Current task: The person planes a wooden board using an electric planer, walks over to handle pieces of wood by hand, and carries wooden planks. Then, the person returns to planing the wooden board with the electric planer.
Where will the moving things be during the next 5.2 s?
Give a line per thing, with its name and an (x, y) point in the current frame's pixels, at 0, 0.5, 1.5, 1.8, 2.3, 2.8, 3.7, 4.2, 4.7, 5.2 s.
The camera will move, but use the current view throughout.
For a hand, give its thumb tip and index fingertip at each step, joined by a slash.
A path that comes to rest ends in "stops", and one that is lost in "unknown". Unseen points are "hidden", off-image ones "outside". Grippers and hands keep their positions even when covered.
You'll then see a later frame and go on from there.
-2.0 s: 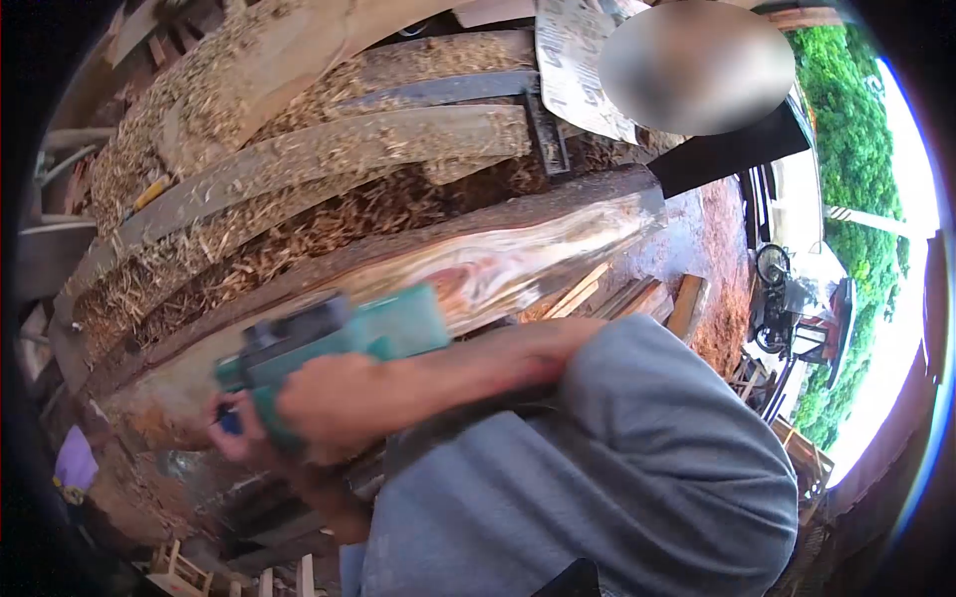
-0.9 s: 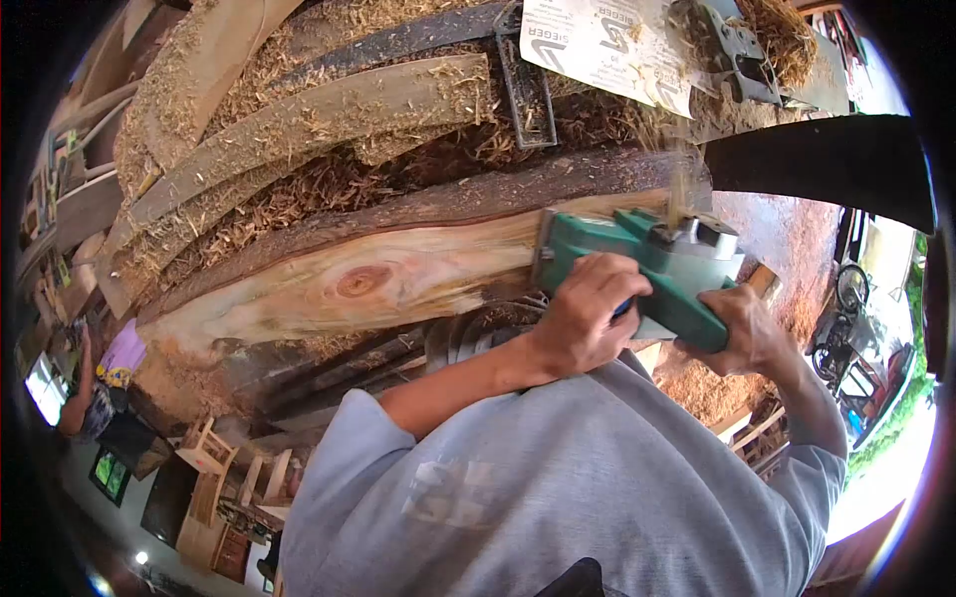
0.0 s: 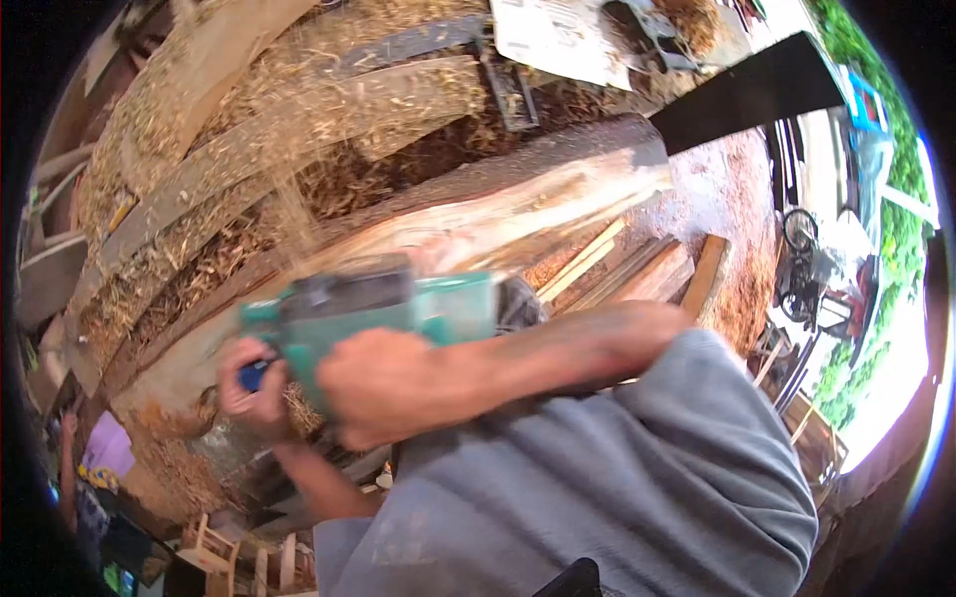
green electric planer: (358, 321) (593, 209) (596, 178) (423, 242) (200, 365) (261, 357) (289, 340) (156, 423) (202, 406) (404, 275)
left hand: (276, 360)/(261, 350) (537, 229)/(539, 214) (582, 185)/(584, 169) (407, 248)/(398, 237) (173, 352)/(162, 346) (200, 355)/(188, 344) (260, 322)/(250, 317) (115, 408)/(105, 399) (148, 383)/(138, 377) (377, 266)/(355, 260)
right hand: (367, 422)/(377, 398) (631, 281)/(610, 245) (650, 230)/(657, 213) (497, 297)/(515, 265) (211, 416)/(227, 372) (272, 434)/(281, 402) (345, 382)/(359, 336) (141, 459)/(142, 441) (187, 439)/(187, 421) (482, 294)/(501, 273)

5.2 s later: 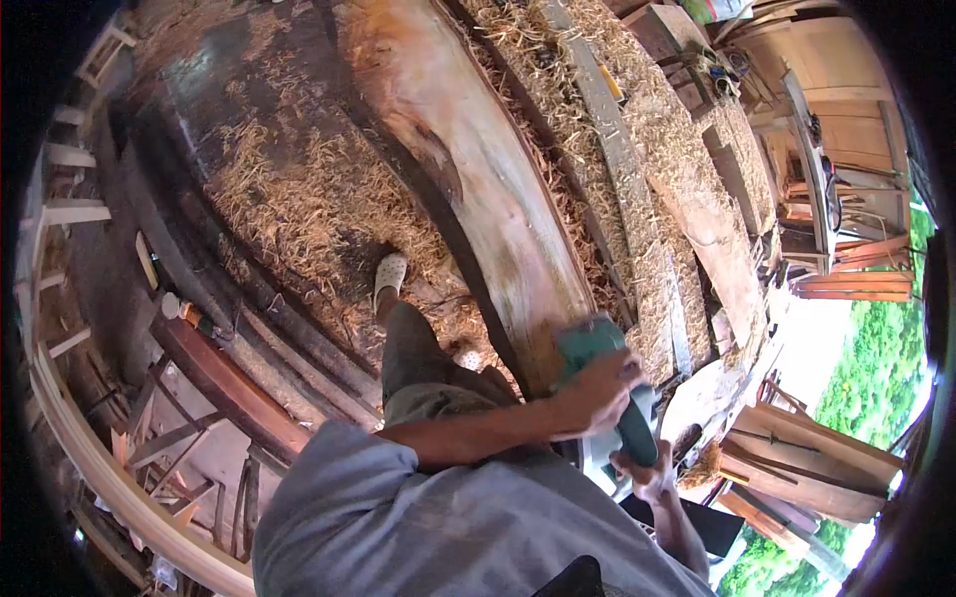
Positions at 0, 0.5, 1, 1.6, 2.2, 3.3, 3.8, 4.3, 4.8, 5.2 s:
green electric planer: (612, 403) (531, 172) (604, 348) (604, 376) (441, 67) (607, 418) (565, 256) (492, 71) (556, 249) (623, 451)
left hand: (627, 389)/(643, 382) (504, 87)/(508, 62) (602, 283)/(604, 254) (610, 354)/(625, 323) (242, 199)/(239, 194) (336, 35)/(315, 53) (340, 38)/(330, 45) (339, 56)/(332, 52) (574, 125)/(562, 119) (656, 433)/(651, 423)
right hand: (614, 453)/(620, 455) (501, 143)/(508, 145) (605, 378)/(607, 353) (600, 434)/(607, 414) (417, 32)/(425, 37) (611, 471)/(623, 459) (571, 322)/(587, 323) (478, 71)/(491, 73) (531, 253)/(532, 220) (605, 498)/(612, 488)

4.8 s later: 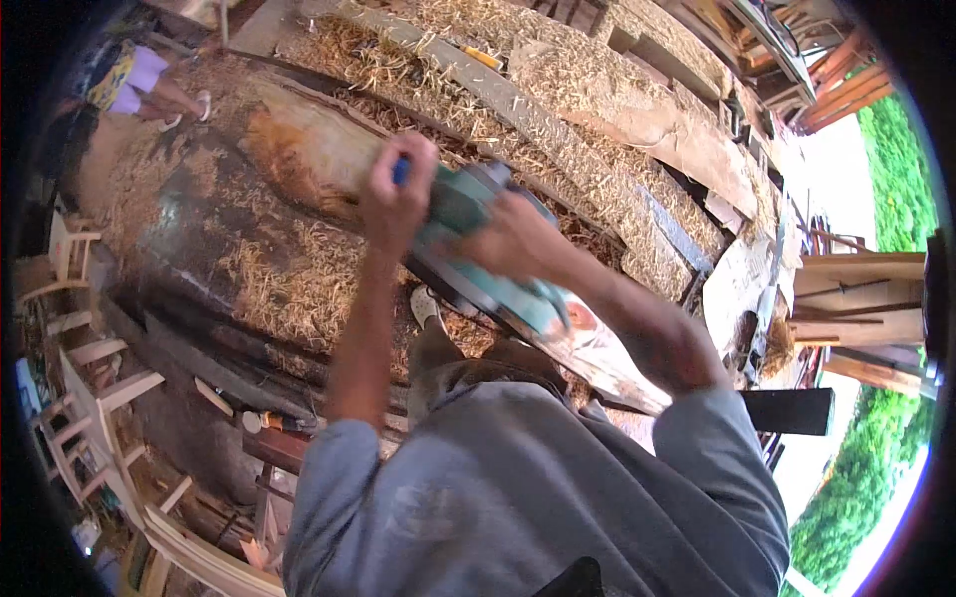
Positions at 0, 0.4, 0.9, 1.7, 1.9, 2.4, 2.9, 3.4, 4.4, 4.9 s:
green electric planer: (475, 239) (655, 374) (580, 277) (351, 109) (332, 119) (647, 338) (670, 370) (562, 242) (321, 118) (629, 327)
left hand: (428, 140)/(424, 138) (678, 344)/(670, 337) (558, 227)/(556, 224) (296, 42)/(301, 54) (291, 32)/(296, 46) (641, 307)/(639, 301) (698, 354)/(691, 350) (572, 202)/(565, 207) (294, 33)/(288, 48) (609, 258)/(609, 258)
right hand: (456, 254)/(448, 226) (658, 424)/(665, 412) (580, 337)/(585, 320) (286, 107)/(307, 118) (266, 106)/(281, 108) (640, 391)/(642, 378) (673, 428)/(679, 420) (566, 310)/(581, 301) (259, 97)/(270, 100) (605, 370)/(612, 366)

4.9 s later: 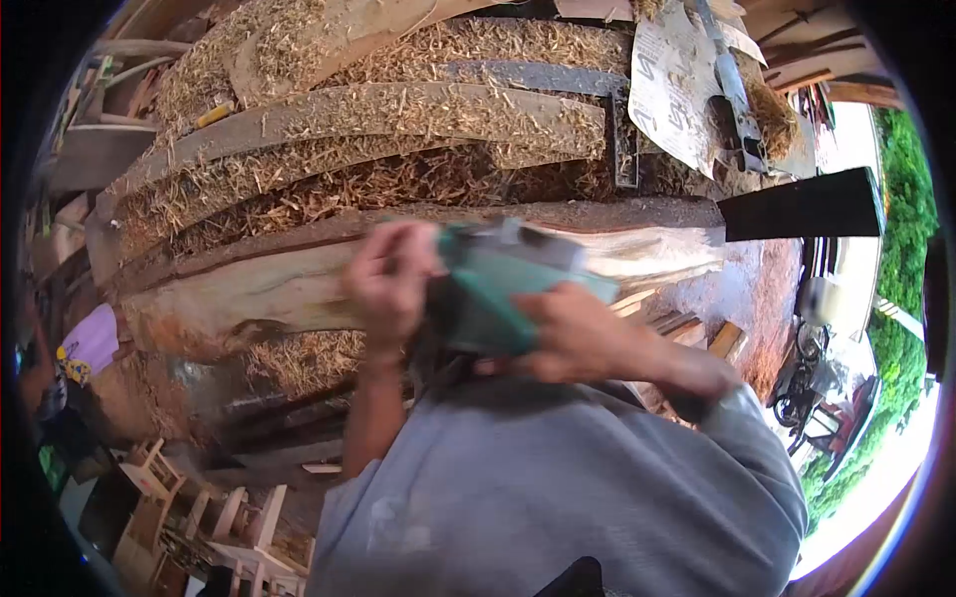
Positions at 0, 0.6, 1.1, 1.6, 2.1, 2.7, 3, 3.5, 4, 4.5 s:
green electric planer: (505, 287) (621, 286) (303, 306) (158, 339) (140, 362) (428, 329) (659, 297) (487, 333) (206, 386) (177, 372)
black power cord: hidden hidden hidden hidden (181, 373) hidden hidden hidden hidden (255, 401)
left hand: (418, 230)/(425, 223) (645, 226)/(633, 227) (251, 224)/(277, 240) (121, 302)/(133, 294) (142, 404)/(139, 398) (393, 298)/(375, 282) (667, 288)/(674, 270) (464, 308)/(440, 286) (297, 416)/(293, 413) (350, 428)/(349, 422)
right hand: (496, 365)/(523, 330) (656, 349)/(662, 326) (335, 378)/(374, 335) (162, 377)/(182, 347) (169, 370)/(162, 354) (474, 376)/(459, 343) (698, 339)/(708, 320) (538, 386)/(564, 354) (186, 388)/(202, 370) (150, 390)/(155, 371)

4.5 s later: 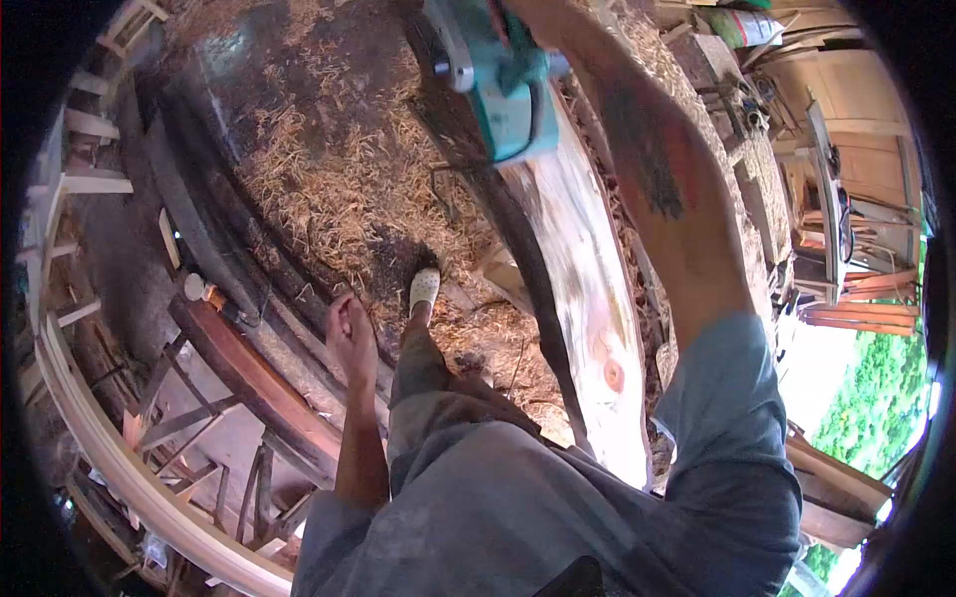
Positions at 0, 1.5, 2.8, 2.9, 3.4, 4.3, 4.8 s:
green electric planer: (493, 67) (527, 85) (644, 451) (647, 409) (474, 3) (610, 401) (568, 280)
black power cord: (441, 187) (536, 203) hidden hidden (472, 133) (511, 333) (522, 378)
left hand: (354, 302)/(353, 295) (371, 384)/(366, 385) (664, 412)/(682, 398) (641, 361)/(640, 332) (483, 299)/(453, 270) (536, 393)/(532, 356) (504, 394)/(504, 378)
right hand: (476, 13)/(490, 27) (510, 12)/(525, 40) (644, 463)/(644, 460) (653, 394)/(648, 392) outside (614, 434)/(618, 439) (574, 249)/(575, 248)

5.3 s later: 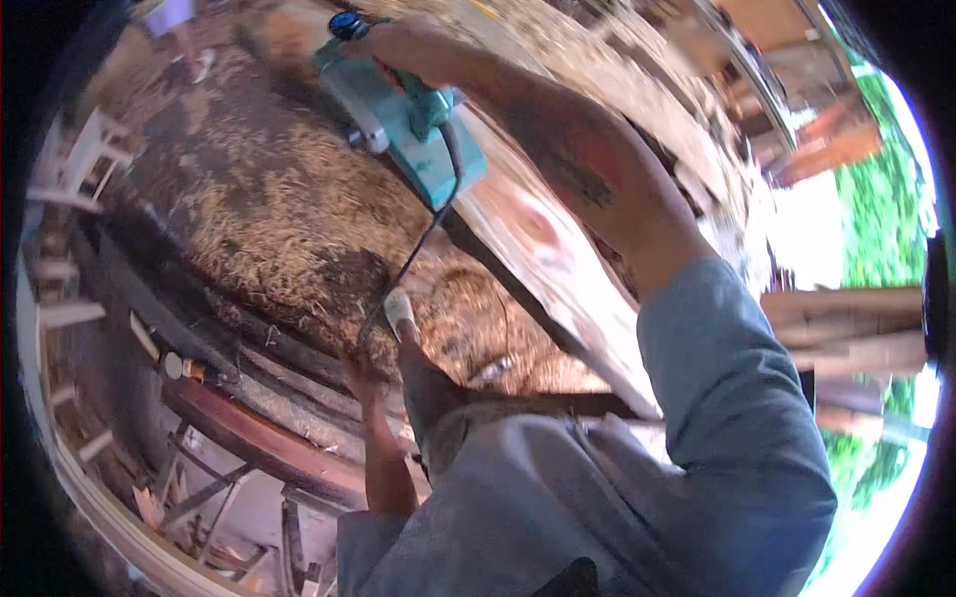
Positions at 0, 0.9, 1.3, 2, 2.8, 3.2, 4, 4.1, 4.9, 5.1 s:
green electric planer: (396, 112) (658, 389) (491, 223) (695, 431) (639, 324) (688, 449) (667, 528) (668, 529) (672, 503) (672, 499)
black power cord: (406, 266) (570, 446) (438, 351) (611, 479) (530, 389) (591, 472) (626, 534) (623, 536) (623, 495) (624, 493)
left hand: (364, 344)/(353, 334) (495, 412)/(476, 395) (413, 411)/(395, 405) (563, 431)/(550, 418) (478, 433)/(459, 425) (539, 452)/(524, 441) (622, 429)/(599, 410) (644, 410)/(617, 385) (609, 423)/(587, 407) (611, 422)/(595, 413)
right hand: (359, 60)/(372, 68) (669, 409)/(671, 404) (476, 184)/(469, 176) (705, 441)/(702, 450) (634, 295)/(639, 306) (703, 447)/(695, 443) (679, 523)/(674, 528) (682, 523)/(677, 525) (681, 499)/(677, 501) (683, 496)/(679, 496)

